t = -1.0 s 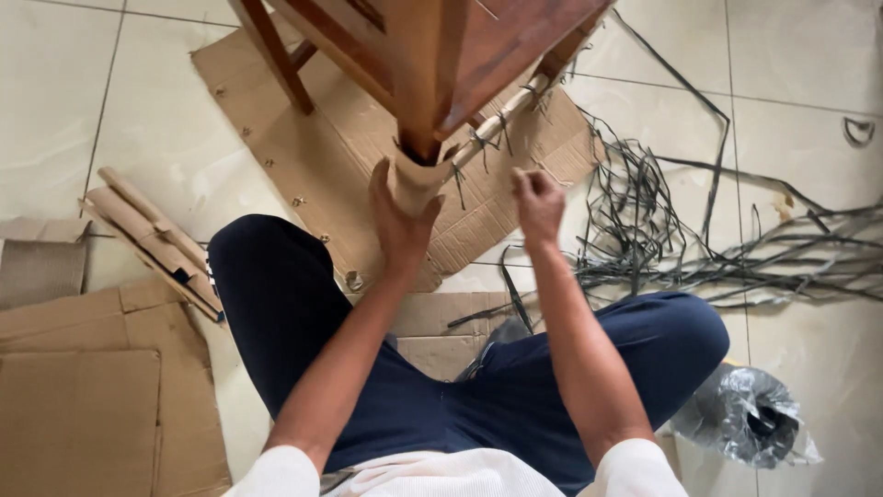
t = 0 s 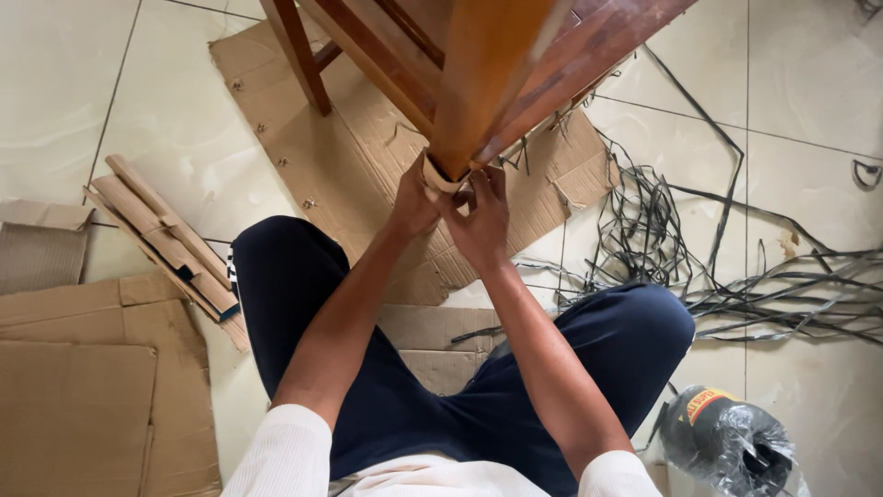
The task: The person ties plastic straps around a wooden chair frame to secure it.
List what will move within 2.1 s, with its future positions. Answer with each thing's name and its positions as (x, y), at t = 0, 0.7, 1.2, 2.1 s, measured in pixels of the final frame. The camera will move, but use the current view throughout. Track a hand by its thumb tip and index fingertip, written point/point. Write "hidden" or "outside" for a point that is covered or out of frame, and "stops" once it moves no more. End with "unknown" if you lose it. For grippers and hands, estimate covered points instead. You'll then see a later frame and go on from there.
left hand: (461, 179)/(454, 152) (416, 173)/(422, 129) (418, 138)/(432, 136) (430, 180)/(428, 178)

